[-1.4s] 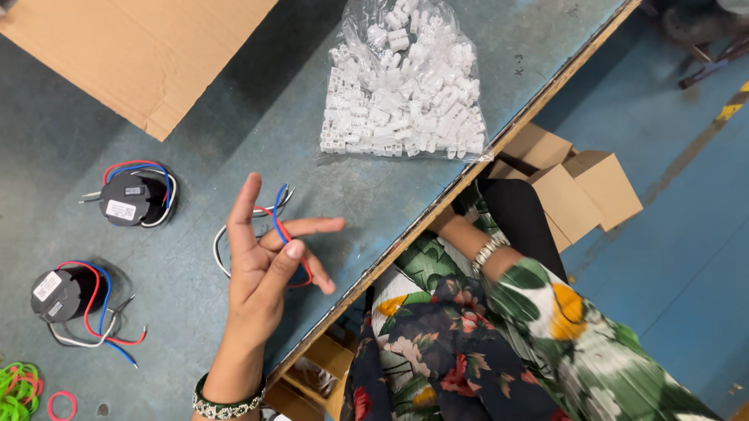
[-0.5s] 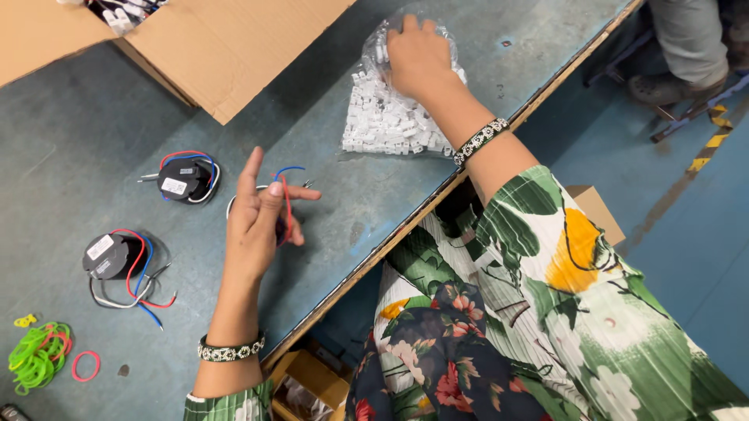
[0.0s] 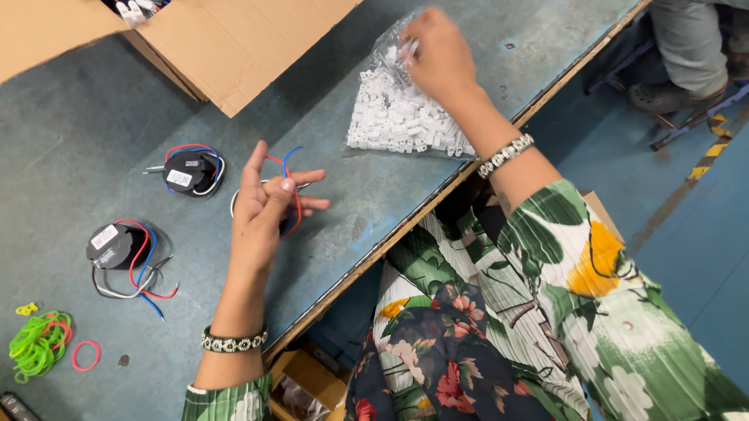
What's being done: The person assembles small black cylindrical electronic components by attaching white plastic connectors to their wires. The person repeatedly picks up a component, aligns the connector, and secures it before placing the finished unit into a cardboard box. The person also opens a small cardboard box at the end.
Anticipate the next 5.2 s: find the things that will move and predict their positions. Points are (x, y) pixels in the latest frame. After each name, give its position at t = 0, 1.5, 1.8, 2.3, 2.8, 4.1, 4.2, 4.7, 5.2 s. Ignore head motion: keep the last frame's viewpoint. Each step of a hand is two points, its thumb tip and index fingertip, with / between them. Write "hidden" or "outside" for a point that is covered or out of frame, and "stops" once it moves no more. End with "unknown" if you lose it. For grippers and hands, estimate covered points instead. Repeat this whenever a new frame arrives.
black round component with wires: (282, 219) (253, 216) (255, 215) (255, 214) (257, 217) (251, 218) stops
white plastic connector: (410, 48) (370, 199) (372, 201) (369, 201) (368, 201) (365, 196) (365, 192) stops
left hand: (286, 178)/(264, 143) (339, 211)/(335, 210) (335, 208)/(333, 207) (337, 211)/(329, 208) (347, 212)/(333, 210) (332, 207)/(332, 201) (333, 207)/(333, 201) stops
right hand: (410, 52)/(408, 40) (373, 205)/(365, 191) (375, 205)/(365, 194) (370, 210)/(361, 192) (366, 208)/(367, 196) (367, 201)/(371, 191) (367, 198)/(375, 188) (367, 195)/(385, 183) (367, 194)/(389, 179)

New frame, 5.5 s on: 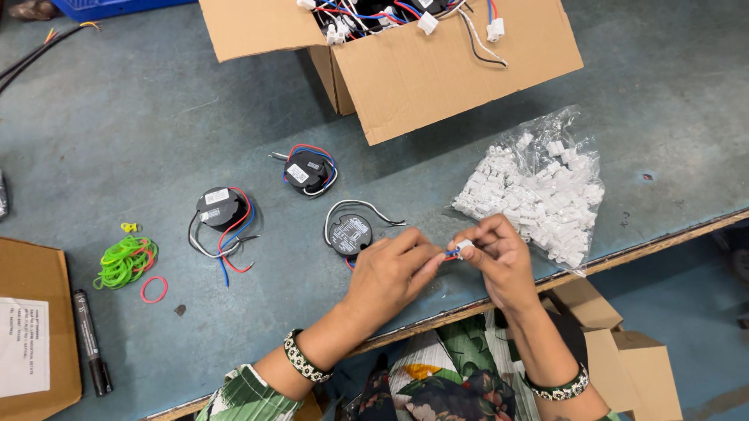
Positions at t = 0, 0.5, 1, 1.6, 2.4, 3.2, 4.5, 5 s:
black round component with wires: (350, 234) (359, 245) (372, 193) outside stops
black round component with wires: (307, 171) (307, 171) (307, 171) (307, 171) (307, 171) (307, 163) (392, 233) (385, 231)
white plastic connector: (465, 247) (461, 236) (423, 174) hidden hidden hidden hidden hidden
left hand: (440, 262)/(435, 254) (384, 280)/(383, 207) (394, 215)/(393, 182) outside (184, 116)/(198, 108) (318, 171)/(283, 146) (416, 221)/(412, 204) (413, 175)/(412, 165)
right hand: (464, 250)/(478, 236) (488, 224)/(475, 213) (481, 226)/(472, 217) (472, 233)/(462, 228) (471, 231)/(466, 227) (468, 234)/(461, 228) (543, 175)/(540, 155) (571, 131)/(576, 116)

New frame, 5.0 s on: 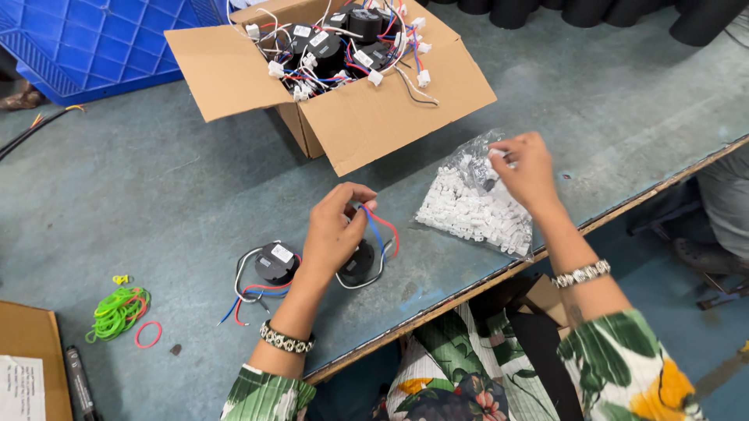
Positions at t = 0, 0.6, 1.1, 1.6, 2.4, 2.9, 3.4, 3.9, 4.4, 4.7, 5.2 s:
white plastic connector: (495, 154) (413, 278) (461, 266) (451, 261) (437, 255) (439, 256) stops
left hand: (370, 205)/(369, 197) (395, 224)/(398, 216) (428, 275)/(427, 256) (424, 257)/(421, 261) (416, 255)/(417, 240) (421, 259)/(414, 245) (427, 269)/(427, 249) (416, 269)/(418, 265) (417, 251)/(414, 243) (419, 254)/(415, 245) (413, 259)/(416, 250)
right hand: (492, 158)/(493, 146) (398, 272)/(388, 281) (437, 263)/(440, 283) (445, 251)/(432, 260) (434, 262)/(431, 246) (433, 264)/(432, 251) (434, 264)/(430, 251) (436, 265)/(426, 257) (436, 262)/(426, 259) (438, 262)/(427, 260) (439, 262)/(432, 256)

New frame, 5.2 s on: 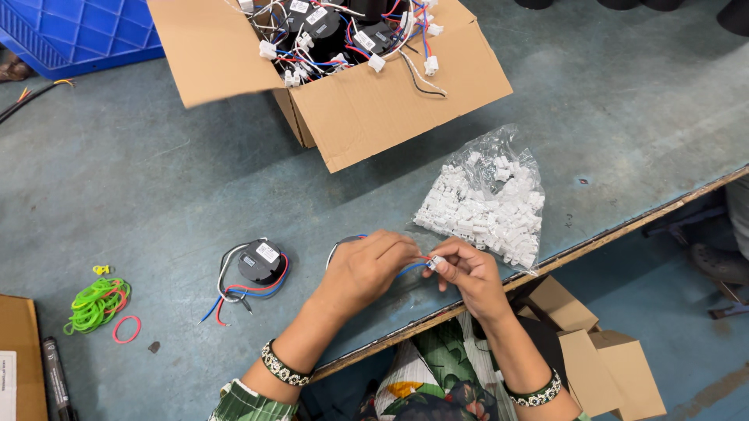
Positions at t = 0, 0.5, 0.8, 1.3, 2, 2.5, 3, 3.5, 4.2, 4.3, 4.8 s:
black round component with wires: (348, 251) (351, 254) (353, 254) (356, 254) (298, 36) (287, 39) (287, 39) (287, 39) hidden hidden hidden
black round component with wires: (260, 262) (260, 262) (260, 262) (260, 262) (257, 267) (255, 271) (345, 237) (356, 235) (368, 222) (367, 220) (370, 213)
white plastic connector: (435, 263) (438, 266) (451, 245) (437, 240) hidden hidden hidden hidden hidden hidden hidden
left hand: (410, 263)/(413, 254) (419, 268)/(418, 261) (420, 274)/(412, 222) (364, 278)/(377, 232) (299, 65)/(296, 52) (237, 287)/(229, 245) (314, 267)/(324, 233) (371, 260)/(380, 248) (399, 263)/(404, 252) stops
right hand: (439, 264)/(432, 257) (436, 265)/(432, 261) (451, 247)/(445, 232) (456, 240)/(453, 227) (453, 236)/(452, 224) (445, 244)/(442, 236) (443, 244)/(439, 239) (399, 291)/(392, 274) (428, 312)/(426, 297) (434, 303)/(433, 289) (435, 309)/(436, 294)

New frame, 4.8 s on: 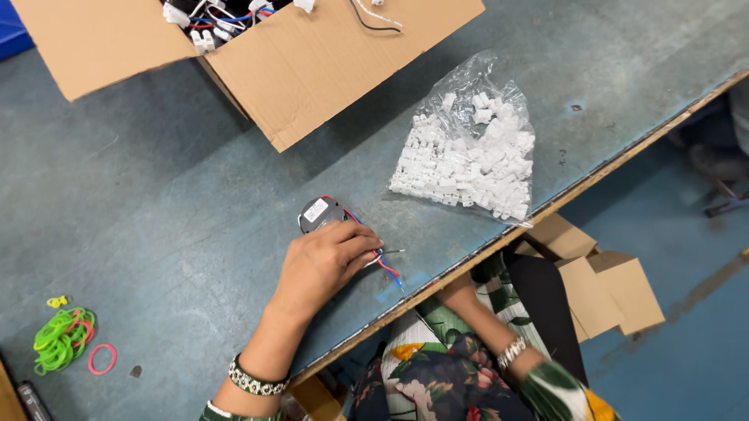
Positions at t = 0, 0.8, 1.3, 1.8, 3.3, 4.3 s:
black round component with wires: (322, 218) (316, 237) (322, 237) (339, 231) (324, 228) (317, 238)
left hand: (373, 255)/(374, 244) (364, 252)/(371, 237) (372, 259)/(379, 245) (374, 256)/(384, 245) (372, 270)/(384, 253) (389, 270)/(387, 257)
right hand: (428, 278)/(428, 261) (401, 304)/(389, 296) (379, 296)/(380, 277) (388, 294)/(394, 269) (425, 254)/(421, 236) (510, 231)/(527, 208)

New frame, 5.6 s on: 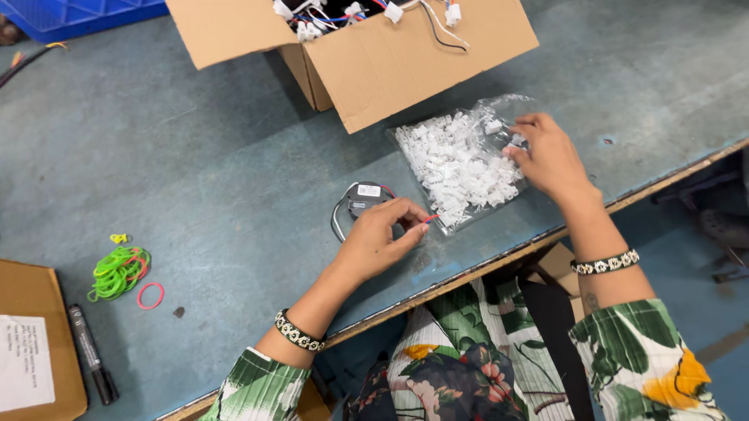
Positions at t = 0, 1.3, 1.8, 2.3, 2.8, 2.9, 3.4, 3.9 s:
black round component with wires: (367, 201) (393, 195) (417, 200) (399, 203) stops
white plastic connector: hidden hidden (467, 224) (465, 234) (463, 238) (465, 238) (467, 247) (462, 247)
clear bag of white connectors: (460, 161) (491, 170) stops
left hand: (425, 230)/(424, 221) (420, 221)/(421, 211) (439, 218)/(435, 215) (448, 240)/(446, 231) (451, 247)/(460, 235) (449, 249)/(461, 236) (448, 248)/(437, 227) (454, 256)/(449, 235)
right hand: (510, 151)/(511, 133) (467, 204)/(457, 189) (462, 234)/(467, 218) (461, 246)/(460, 226) (465, 246)/(459, 230) (466, 246)/(461, 228) (465, 254)/(468, 242) (468, 254)/(473, 247)

